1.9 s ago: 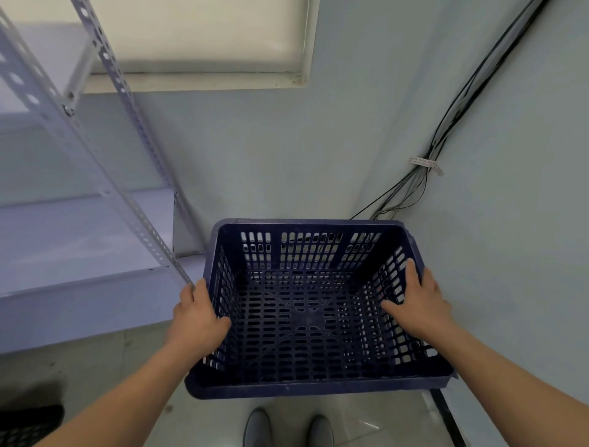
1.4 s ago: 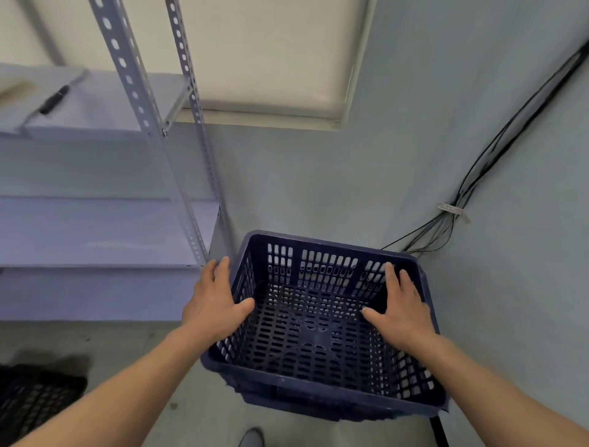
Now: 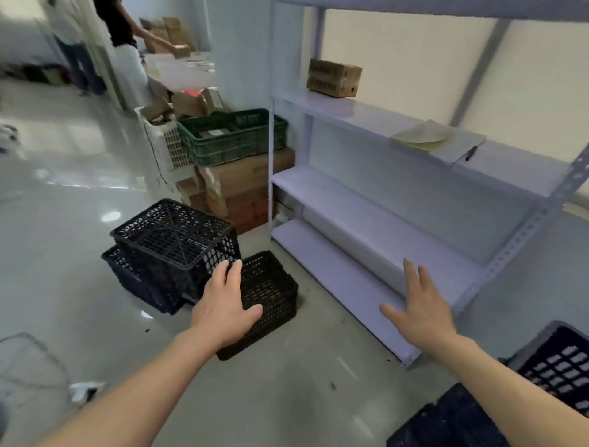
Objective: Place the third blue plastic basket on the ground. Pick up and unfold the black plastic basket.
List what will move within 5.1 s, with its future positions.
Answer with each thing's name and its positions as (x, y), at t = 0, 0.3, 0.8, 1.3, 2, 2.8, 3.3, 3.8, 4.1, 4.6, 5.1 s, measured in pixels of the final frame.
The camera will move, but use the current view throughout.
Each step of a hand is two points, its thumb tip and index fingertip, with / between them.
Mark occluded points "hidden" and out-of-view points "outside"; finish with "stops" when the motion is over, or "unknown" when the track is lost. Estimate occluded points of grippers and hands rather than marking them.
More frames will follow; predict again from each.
black plastic basket: (177, 244) (177, 244) (177, 244) (177, 244) (173, 238) (188, 249) (139, 206) (144, 215) (151, 221) (146, 211) (157, 225)
left hand: (261, 300)/(236, 255) (176, 295)/(146, 256) (143, 246)/(113, 220) (125, 222)/(95, 206) (131, 222)/(113, 222) (134, 247)/(136, 243) (102, 209)/(97, 207) (75, 206)/(101, 216) (104, 202)/(104, 213) (104, 197)/(92, 203) (129, 210)/(106, 210)
right hand: (380, 301)/(410, 258) (295, 278)/(319, 233) (249, 227)/(264, 192) (218, 197)/(226, 168) (183, 206)/(192, 190) (188, 209)/(193, 209) (164, 174)/(161, 182) (178, 173)/(173, 189) (176, 183)/(177, 191) (168, 179)/(172, 178) (176, 181)/(186, 193)

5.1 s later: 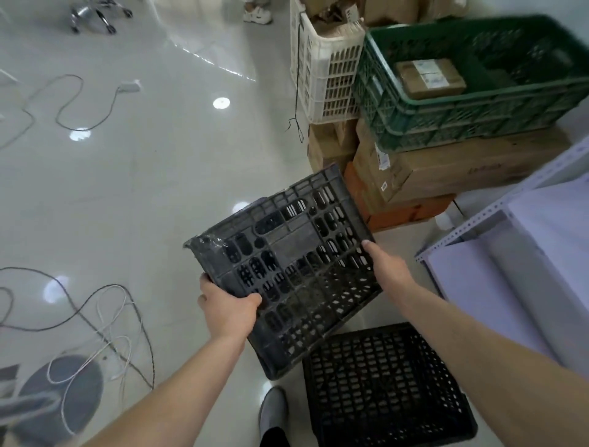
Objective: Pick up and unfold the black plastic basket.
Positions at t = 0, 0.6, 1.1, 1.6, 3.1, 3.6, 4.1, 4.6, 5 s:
black plastic basket: (290, 272) (333, 315) (344, 333) (344, 330) outside outside outside outside hidden
left hand: (260, 295)/(219, 274) outside/(339, 399) (280, 337)/(273, 318) (270, 298)/(261, 290) (385, 384)/(370, 371) outside outside outside unknown
right hand: (361, 236)/(365, 250) (398, 315)/(413, 306) (436, 347)/(433, 344) (433, 354)/(435, 355) outside unknown

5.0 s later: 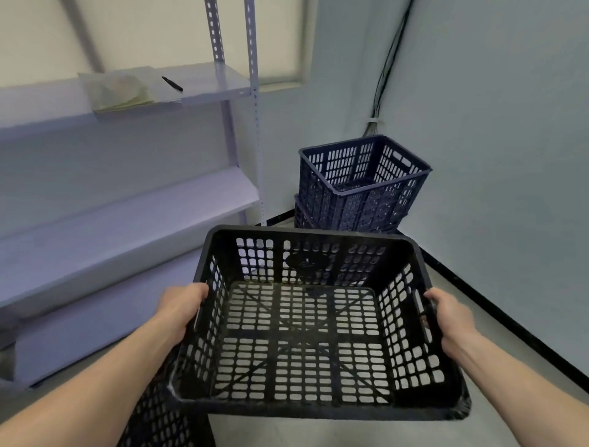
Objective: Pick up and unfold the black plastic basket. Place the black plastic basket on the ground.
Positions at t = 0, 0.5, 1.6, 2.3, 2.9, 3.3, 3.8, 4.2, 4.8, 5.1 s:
black plastic basket: (313, 323) (433, 307) (508, 277) (478, 311) (478, 308) (483, 304) (483, 304) (483, 304) hidden hidden
left hand: (208, 299)/(207, 304) (341, 266)/(336, 272) (452, 240)/(442, 245) (440, 281)/(436, 283) (445, 284)/(438, 282) (464, 260)/(451, 243) (499, 234)/(480, 203) (475, 221)/(442, 170) (315, 312)/(247, 284) (210, 445)/outside
right hand: (422, 297)/(419, 301) (533, 310)/(513, 320) (588, 311)/(578, 322) (531, 342)/(529, 348) (520, 329)/(523, 335) (515, 283)/(530, 276) (526, 247)/(532, 210) (495, 218)/(501, 168) (348, 240)/(332, 191) (256, 290)/(228, 258)

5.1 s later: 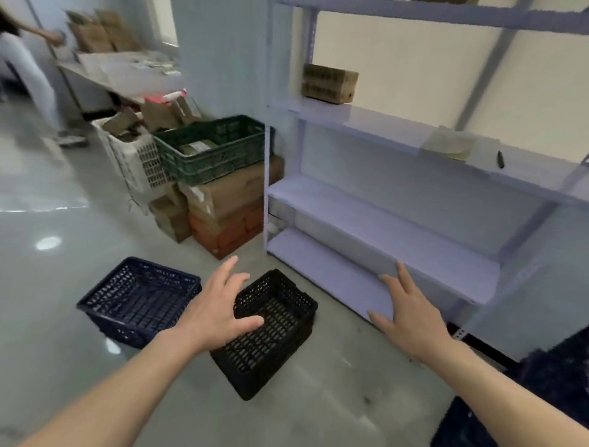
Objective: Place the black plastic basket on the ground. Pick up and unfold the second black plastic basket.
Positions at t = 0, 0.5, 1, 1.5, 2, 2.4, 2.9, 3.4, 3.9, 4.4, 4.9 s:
black plastic basket: (265, 332) (265, 332) (265, 332) (265, 332) (265, 332) (268, 331) (274, 340) (256, 303) (266, 321) (265, 331) (267, 325)
left hand: (265, 317)/(249, 271) (186, 284)/(153, 255) (176, 276)/(140, 250) (174, 267)/(149, 252) (207, 289)/(188, 285) (221, 309)/(205, 311) (212, 321)/(210, 330) (203, 297)/(202, 316) (222, 335)/(218, 336) (220, 326)/(212, 337) (208, 289)/(205, 303)
right hand: (368, 308)/(378, 274) (279, 242)/(282, 214) (257, 228)/(257, 199) (250, 230)/(255, 209) (266, 261)/(270, 246) (269, 278)/(274, 275) (272, 275)/(278, 282) (285, 248)/(289, 263) (287, 276)/(298, 286) (284, 279)/(297, 293) (280, 262)/(290, 272)

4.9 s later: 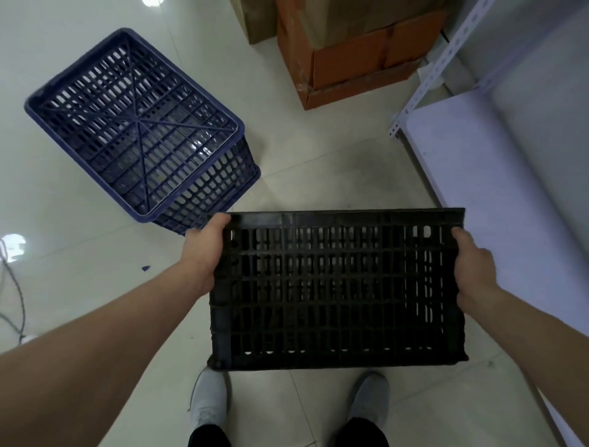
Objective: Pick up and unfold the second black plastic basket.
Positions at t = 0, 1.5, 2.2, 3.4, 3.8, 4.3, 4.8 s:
black plastic basket: (338, 288) (322, 288) (289, 301) outside hidden hidden hidden
left hand: (230, 209)/(225, 226) (204, 317)/(210, 311) (187, 302)/(188, 299) unknown
right hand: (456, 220)/(453, 236) (436, 364)/(435, 364) (385, 312)/(390, 308) unknown

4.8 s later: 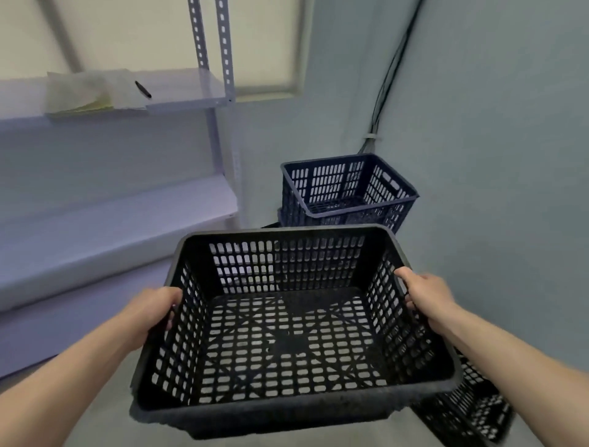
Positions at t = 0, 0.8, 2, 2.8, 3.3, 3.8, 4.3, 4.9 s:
black plastic basket: (293, 330) (400, 356) (523, 349) (487, 351) (491, 351) (490, 346) (493, 343) (489, 336)
left hand: (178, 307)/(176, 308) (304, 286)/(302, 286) (458, 283)/(444, 287) (441, 306)/(429, 295) (439, 306)/(430, 299) (441, 298)/(436, 292) (447, 298)/(434, 289) (439, 292)/(434, 283)
right hand: (393, 266)/(400, 291) (551, 365)/(543, 392) outside (556, 401)/(572, 413) (563, 402)/(573, 410) (561, 403)/(575, 412) (562, 391)/(575, 401) (559, 384)/(568, 392)

